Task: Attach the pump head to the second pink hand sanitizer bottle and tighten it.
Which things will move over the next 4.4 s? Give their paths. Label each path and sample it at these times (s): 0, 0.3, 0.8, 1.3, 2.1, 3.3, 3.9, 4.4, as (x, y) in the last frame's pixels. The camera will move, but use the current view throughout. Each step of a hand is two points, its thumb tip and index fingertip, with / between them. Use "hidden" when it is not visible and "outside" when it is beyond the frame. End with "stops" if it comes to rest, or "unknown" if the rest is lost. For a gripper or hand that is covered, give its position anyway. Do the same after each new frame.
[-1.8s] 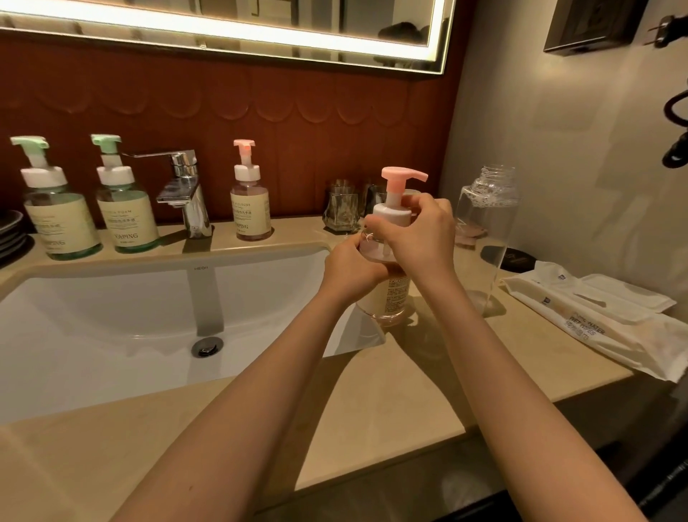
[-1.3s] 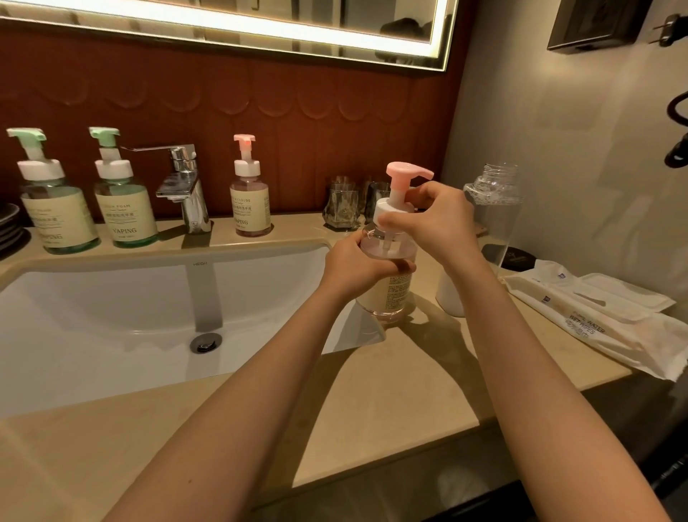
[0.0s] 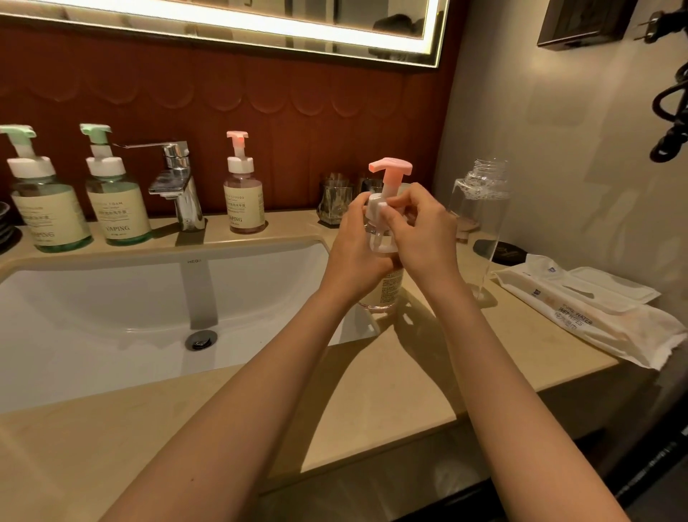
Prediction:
pink hand sanitizer bottle: (384, 269) (384, 270) (383, 272) (384, 271) (386, 274) (385, 274) (386, 274) (328, 202)
pink pump head with white collar: (390, 187) (389, 189) (388, 188) (389, 188) (389, 190) (388, 191) (388, 190) (334, 134)
left hand: (412, 254)/(372, 192) (412, 258)/(386, 202) (403, 251)/(360, 194) (407, 255)/(379, 208) (400, 244)/(376, 210) (403, 258)/(373, 212) (394, 246)/(362, 204) (357, 196)/(310, 167)
right hand: (383, 204)/(387, 206) (372, 206)/(394, 190) (366, 203)/(395, 201) (378, 201)/(404, 182) (365, 209)/(391, 185) (364, 214)/(394, 189) (366, 206)/(396, 189) (312, 229)/(338, 192)

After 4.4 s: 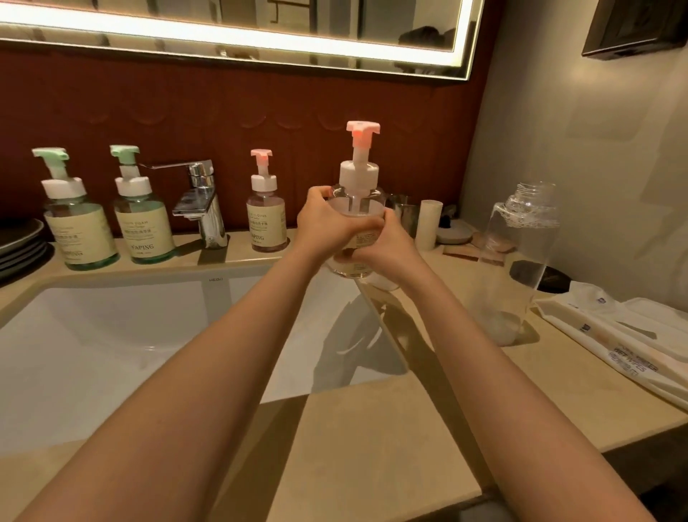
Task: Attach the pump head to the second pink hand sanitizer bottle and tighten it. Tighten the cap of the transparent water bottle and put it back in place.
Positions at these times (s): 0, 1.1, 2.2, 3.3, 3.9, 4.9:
pink hand sanitizer bottle: (355, 229) (308, 217) stops
pink pump head with white collar: (361, 155) (308, 171) stops
transparent water bottle: (514, 264) (514, 264) (514, 264) (518, 270) (464, 258) (415, 248)
white bottle cap: (381, 282) (381, 282) (383, 246) (545, 161) (490, 175) (427, 169)
left hand: (385, 220)/(335, 188) (299, 216)/(311, 226) (369, 242)/(371, 254) (565, 256)/(495, 204) (508, 234)/(460, 203) (452, 222)/(406, 192)
right hand: (336, 254)/(363, 213) (296, 229)/(325, 215) (365, 247)/(392, 226) (542, 141)/(548, 134) (467, 171)/(484, 145) (391, 174)/(418, 147)

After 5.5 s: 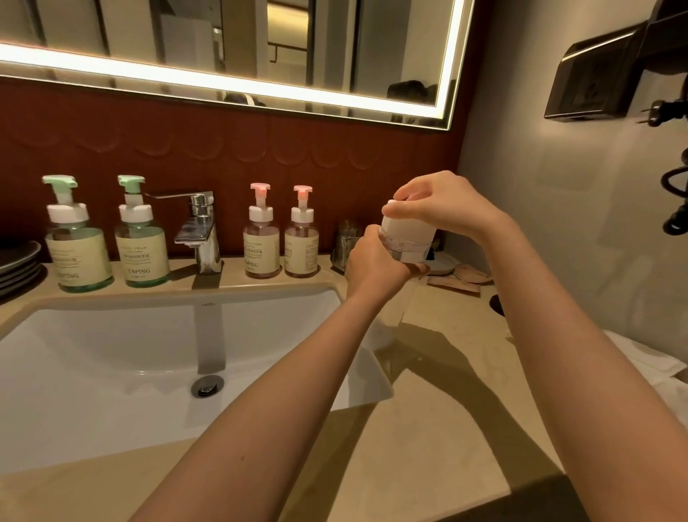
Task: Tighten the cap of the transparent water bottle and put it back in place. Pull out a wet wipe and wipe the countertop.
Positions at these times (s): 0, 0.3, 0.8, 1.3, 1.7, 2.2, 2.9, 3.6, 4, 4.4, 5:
transparent water bottle: (393, 282) (392, 282) (395, 272) (403, 254) (437, 249) stops
white bottle cap: (407, 224) (407, 226) (405, 209) (409, 196) (449, 205) (441, 202) stops
white wet wipe pack: (648, 369) (648, 369) (648, 369) (648, 369) (648, 369) (648, 369) (610, 379) (500, 369) (488, 368) (493, 371) (507, 374)
white wet wipe: hidden hidden hidden hidden hidden hidden hidden hidden hidden (486, 353) (501, 325)
left hand: (428, 262)/(390, 232) (431, 265)/(398, 232) (416, 243)/(384, 221) (435, 228)/(391, 211) (422, 238)/(406, 228) (418, 247)/(419, 246) (536, 330)/(556, 325) (480, 352)/(462, 327) (476, 362)/(469, 336) (482, 359)/(474, 340) (507, 358)/(493, 336)
right hand: (383, 203)/(388, 197) (379, 211)/(378, 201) (388, 202)/(411, 182) (405, 274)/(422, 233) (415, 254)/(445, 246) (422, 267)/(454, 252) (582, 348)/(572, 357) (479, 354)/(472, 343) (480, 352)/(470, 355) (486, 338)/(478, 348) (513, 289)/(503, 293)

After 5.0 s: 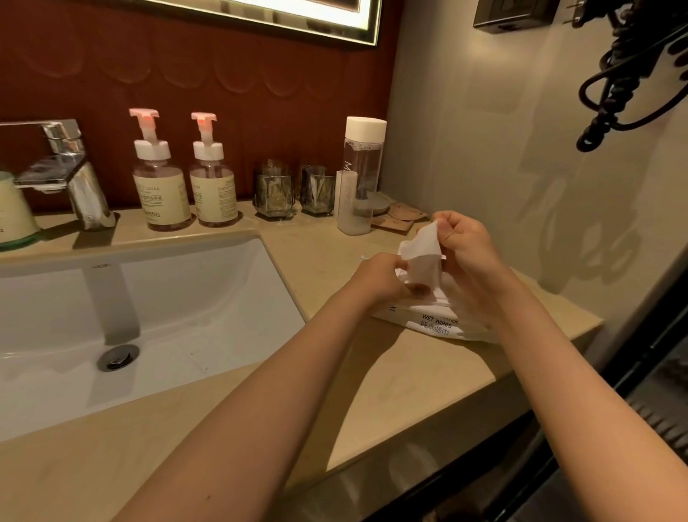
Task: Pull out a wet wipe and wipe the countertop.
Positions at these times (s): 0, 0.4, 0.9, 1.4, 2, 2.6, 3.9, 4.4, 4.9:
white wet wipe pack: (428, 305) (440, 304) (433, 301) (442, 299) (440, 295) (459, 299) (468, 291) (526, 288) (526, 288)
white wet wipe: (425, 256) (441, 242) (427, 234) (419, 208) (409, 185) (397, 279) (410, 284) (417, 268) (395, 258)
left hand: (431, 290)/(419, 269) (438, 286)/(426, 268) (424, 243)/(422, 229) (415, 205)/(415, 193) (392, 154)/(389, 148) (428, 259)/(405, 257) (442, 233)/(420, 236) (423, 249)/(426, 228) (400, 222)/(400, 218)
right hand: (436, 218)/(425, 223) (453, 195)/(446, 198) (420, 277)/(407, 242) (411, 281)/(409, 244) (417, 283)/(420, 260) (445, 268)/(444, 256) (444, 280)/(443, 264) (439, 257)/(445, 233) (406, 248)/(420, 217)

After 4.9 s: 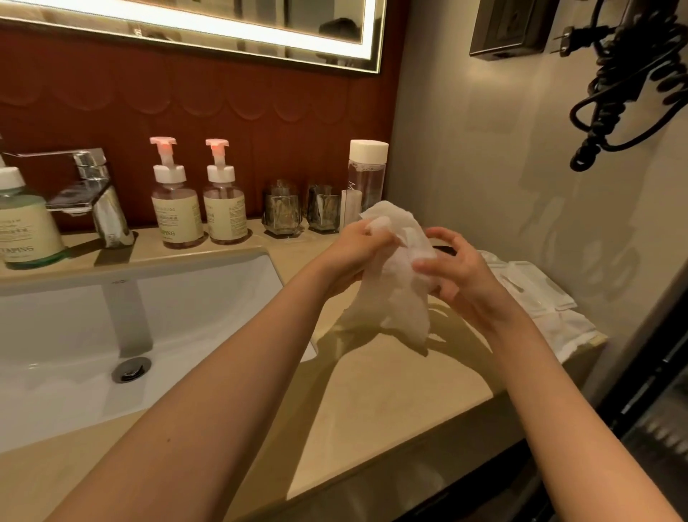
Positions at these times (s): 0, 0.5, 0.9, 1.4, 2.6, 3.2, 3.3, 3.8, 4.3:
white wet wipe: (394, 274) (372, 278) (375, 274) (378, 270) (386, 279) (309, 250) (304, 252) (331, 302) (377, 333)
left hand: (399, 241)/(400, 236) (374, 241)/(362, 220) (349, 246)/(350, 227) (354, 235)/(351, 239) (314, 274)/(324, 272) (260, 267)/(267, 271) (257, 269)/(264, 273) (293, 281)/(297, 284) (337, 298)/(350, 302)
right hand: (403, 266)/(418, 236) (401, 261)/(425, 226) (400, 267)/(402, 233) (406, 239)/(406, 241) (362, 276)/(365, 268) (283, 248)/(295, 243) (281, 251)/(289, 245) (303, 304)/(295, 292) (349, 331)/(338, 315)

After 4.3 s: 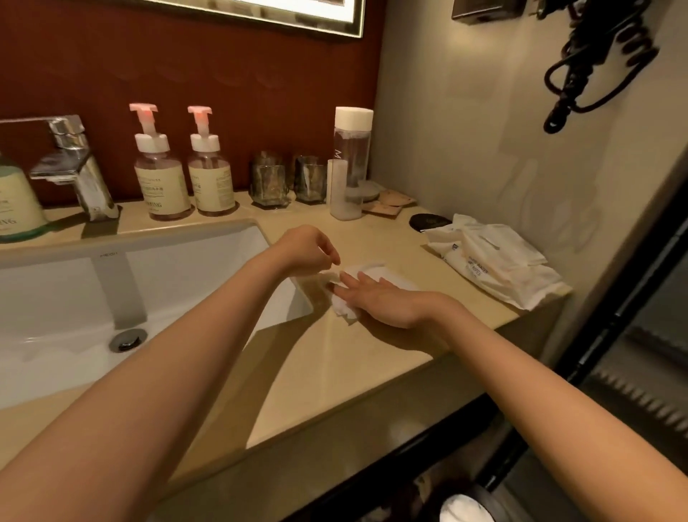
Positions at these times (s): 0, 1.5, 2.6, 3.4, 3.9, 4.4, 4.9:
white wet wipe: (368, 291) (443, 334) (104, 425) outside outside outside outside
left hand: (329, 259)/(341, 263) (387, 340)/(414, 321) (44, 395)/(87, 335) outside unknown
right hand: (341, 289)/(330, 276) (419, 350)/(383, 323) (50, 479)/(71, 515) outside unknown

